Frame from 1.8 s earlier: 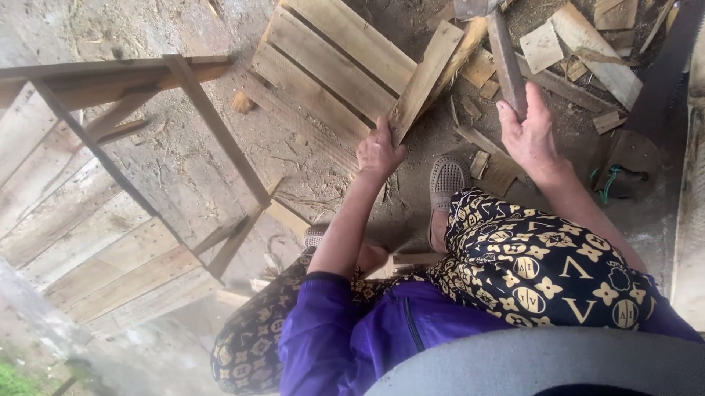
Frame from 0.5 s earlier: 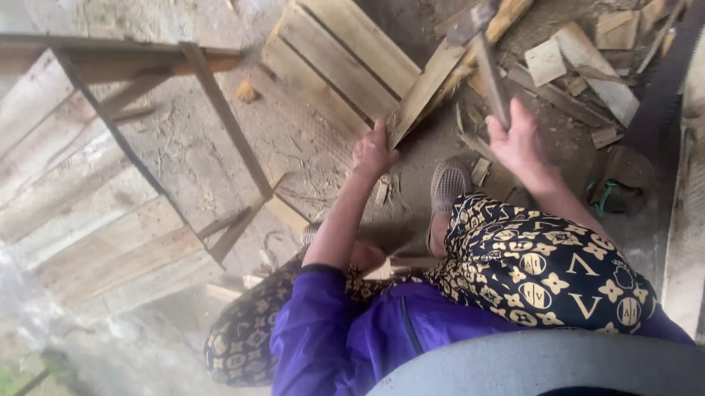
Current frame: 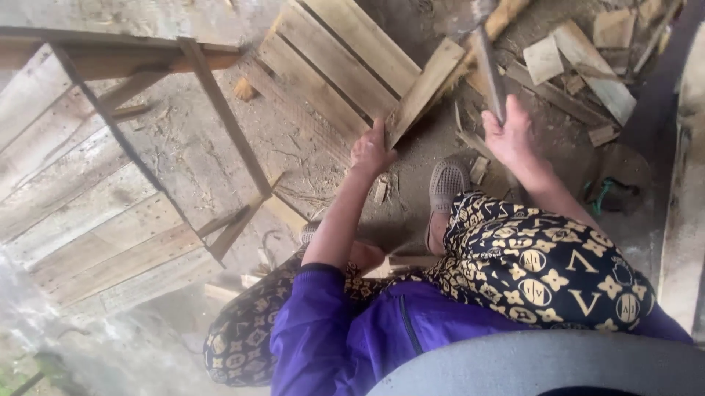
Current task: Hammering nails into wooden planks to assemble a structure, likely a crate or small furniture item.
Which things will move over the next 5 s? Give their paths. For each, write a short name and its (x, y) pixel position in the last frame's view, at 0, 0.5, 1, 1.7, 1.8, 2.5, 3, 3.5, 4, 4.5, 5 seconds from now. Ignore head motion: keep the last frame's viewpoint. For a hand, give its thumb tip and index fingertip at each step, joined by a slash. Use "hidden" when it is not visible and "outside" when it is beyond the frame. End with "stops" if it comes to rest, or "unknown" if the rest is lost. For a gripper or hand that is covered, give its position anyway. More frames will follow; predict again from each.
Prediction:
hammer with wooden handle: (491, 79) (490, 86) (486, 89) (520, 74) (517, 71) (488, 85) (486, 80) (503, 77) (513, 97) (511, 94) (502, 80)
narrow wooden slat: (425, 90) (424, 93) (423, 94) (423, 89) (421, 88) (422, 90) (419, 88) (422, 87) (397, 110) (396, 100) (395, 98)
left hand: (396, 150)/(385, 132) (395, 152)/(385, 133) (394, 151)/(385, 133) (378, 149)/(384, 114) (379, 151)/(381, 120) (389, 150)/(382, 129) (387, 150)/(381, 132) (377, 145)/(379, 129) (386, 132)/(381, 103) (427, 100)/(412, 72) (428, 85)/(412, 58)
right hand: (495, 95)/(505, 93) (485, 121)/(500, 111) (487, 122)/(501, 108) (515, 93)/(511, 98) (519, 86)/(511, 92) (480, 122)/(494, 119) (476, 113)/(490, 113) (503, 96)/(507, 106) (506, 130)/(515, 127) (506, 103)/(508, 113) (496, 79)/(498, 88)

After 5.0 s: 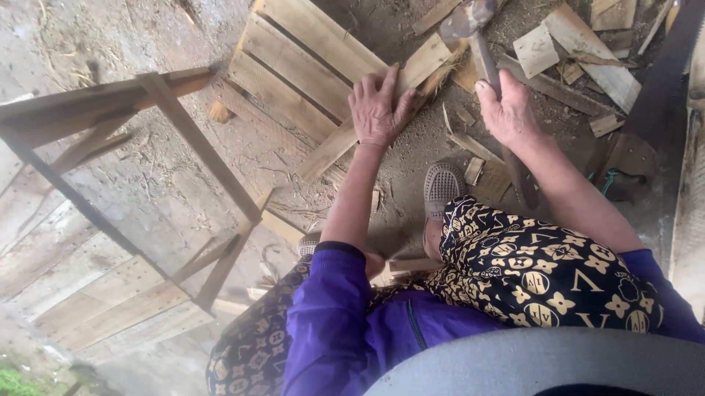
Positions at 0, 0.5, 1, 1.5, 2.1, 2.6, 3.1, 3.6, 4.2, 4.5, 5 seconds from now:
hammer with wooden handle: (491, 79) (487, 72) (512, 60) (510, 57) (495, 87) (496, 70) (492, 66) (527, 83) (510, 82) (524, 66) (520, 59)
narrow wooden slat: (377, 108) (373, 107) (374, 108) (374, 107) (381, 109) (382, 104) (382, 102) (387, 104) (395, 102) stops
left hand: (411, 92)/(392, 63) (408, 91)/(391, 65) (409, 90)/(391, 64) (409, 92)/(392, 65) (419, 89)/(402, 61) (421, 81)/(400, 58) (421, 83)/(400, 57) (423, 82)/(404, 60) (433, 80)/(411, 55) stops
right hand: (483, 79)/(487, 87) (479, 80)/(479, 92) (503, 61)/(502, 71) (504, 66)/(505, 81) (487, 92)/(495, 99) (488, 79)/(497, 85) (487, 69)/(490, 80) (512, 86)/(519, 98) (502, 85)/(511, 95) (509, 69)/(511, 73) (509, 67)/(512, 72)

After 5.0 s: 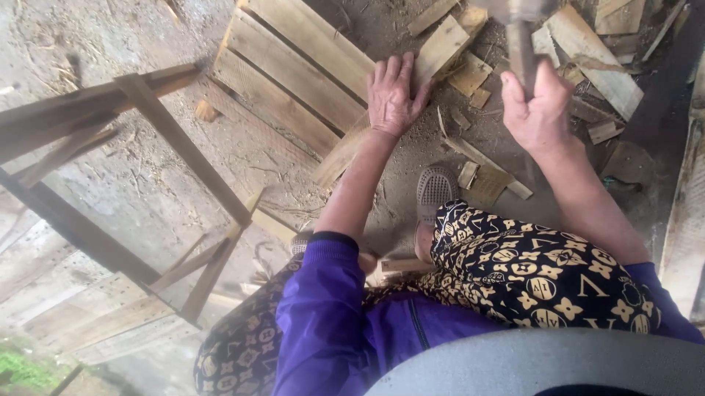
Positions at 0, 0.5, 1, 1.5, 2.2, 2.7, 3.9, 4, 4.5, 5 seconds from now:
hammer with wooden handle: (523, 68) (516, 66) (504, 71) (504, 72) (528, 77) (527, 99) (548, 90) (494, 103) (490, 103) (496, 94)
right hand: (512, 76)/(514, 81) (512, 68)/(509, 88) (495, 71)/(497, 84) (501, 70)/(503, 85) (514, 84)/(521, 101) (512, 98)/(514, 103) (526, 92)/(525, 93) (495, 109)/(493, 122) (487, 109)/(490, 112) (487, 103)/(493, 102)

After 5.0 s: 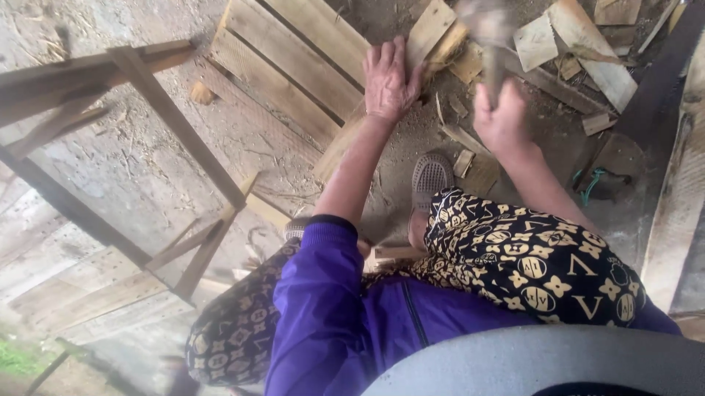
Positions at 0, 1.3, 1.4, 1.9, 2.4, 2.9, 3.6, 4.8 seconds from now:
hammer with wooden handle: (495, 81) (520, 78) (500, 86) (505, 85) (495, 81) (499, 78) (481, 83) (500, 78)
narrow wooden slat: (386, 90) (382, 91) (382, 95) (383, 91) (390, 95) (410, 100) (401, 98) (408, 110)
left hand: (423, 63)/(401, 43) (421, 67)/(400, 43) (421, 68)/(399, 46) (419, 67)/(397, 43) (387, 137)/(357, 102) (400, 168)/(378, 136) (397, 166)/(375, 130) (396, 172)/(374, 137)
right hand: (485, 90)/(491, 89) (505, 79)/(502, 95) (488, 90)/(492, 100) (492, 98)/(502, 112) (477, 94)/(483, 99) (481, 89)/(487, 95) (478, 87)/(482, 97) (494, 76)/(495, 84)

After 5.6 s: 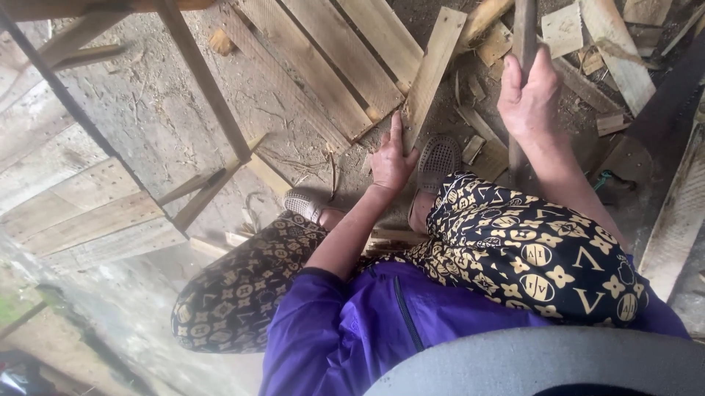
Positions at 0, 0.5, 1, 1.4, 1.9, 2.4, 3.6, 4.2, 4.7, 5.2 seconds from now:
hammer with wooden handle: (525, 53) (539, 45) (528, 52) (521, 55) (513, 59) (513, 52) (512, 47) (492, 68) (494, 72) (524, 64)
narrow wooden slat: (428, 80) (427, 76) (428, 81) (430, 82) (427, 82) (426, 85) (437, 86) (434, 95) (432, 91) (418, 115)
left hand: (421, 142)/(394, 110) (416, 143)/(393, 108) (415, 145)/(394, 110) (414, 146)/(395, 109) (411, 146)/(393, 110) (410, 147)/(392, 110) (418, 158)/(401, 118) (419, 156)/(402, 119) (417, 155)/(399, 118) (408, 166)/(416, 133)
right hand: (517, 50)/(515, 62) (525, 46)/(521, 56) (516, 51)/(516, 57) (509, 53)/(511, 69) (506, 58)/(507, 73) (501, 48)/(510, 57) (499, 51)/(505, 57) (487, 74)/(496, 77) (488, 82)/(500, 83) (513, 67)/(511, 76)

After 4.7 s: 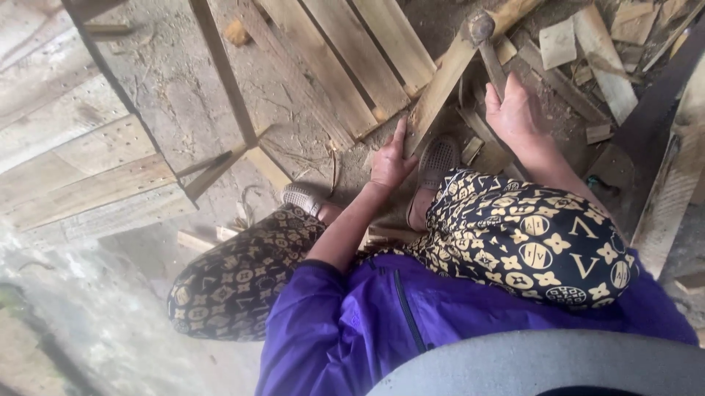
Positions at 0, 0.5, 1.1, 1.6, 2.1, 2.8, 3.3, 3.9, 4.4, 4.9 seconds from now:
hammer with wooden handle: (497, 77) (524, 73) (528, 109) stops
narrow wooden slat: (436, 93) (427, 110) (406, 155) (435, 176) (443, 174) (449, 146) (447, 133) (438, 116) (421, 128) (469, 151)
left hand: (418, 155)/(403, 118) (415, 157)/(423, 128) (389, 214)/(420, 185) (415, 231)/(435, 205) (431, 220)/(431, 202) (444, 174)/(434, 178) (441, 152)/(441, 154) (438, 153)/(428, 151) (417, 154)/(412, 151) (441, 179)/(449, 180)
right hand: (491, 86)/(502, 88) (514, 74)/(511, 83) (492, 87)/(519, 37) (516, 65)/(522, 37) (528, 95)/(534, 75) (508, 162)/(512, 153) (476, 124)/(467, 112) (521, 168)/(535, 159) (575, 185)/(606, 190) (555, 111)/(578, 94)

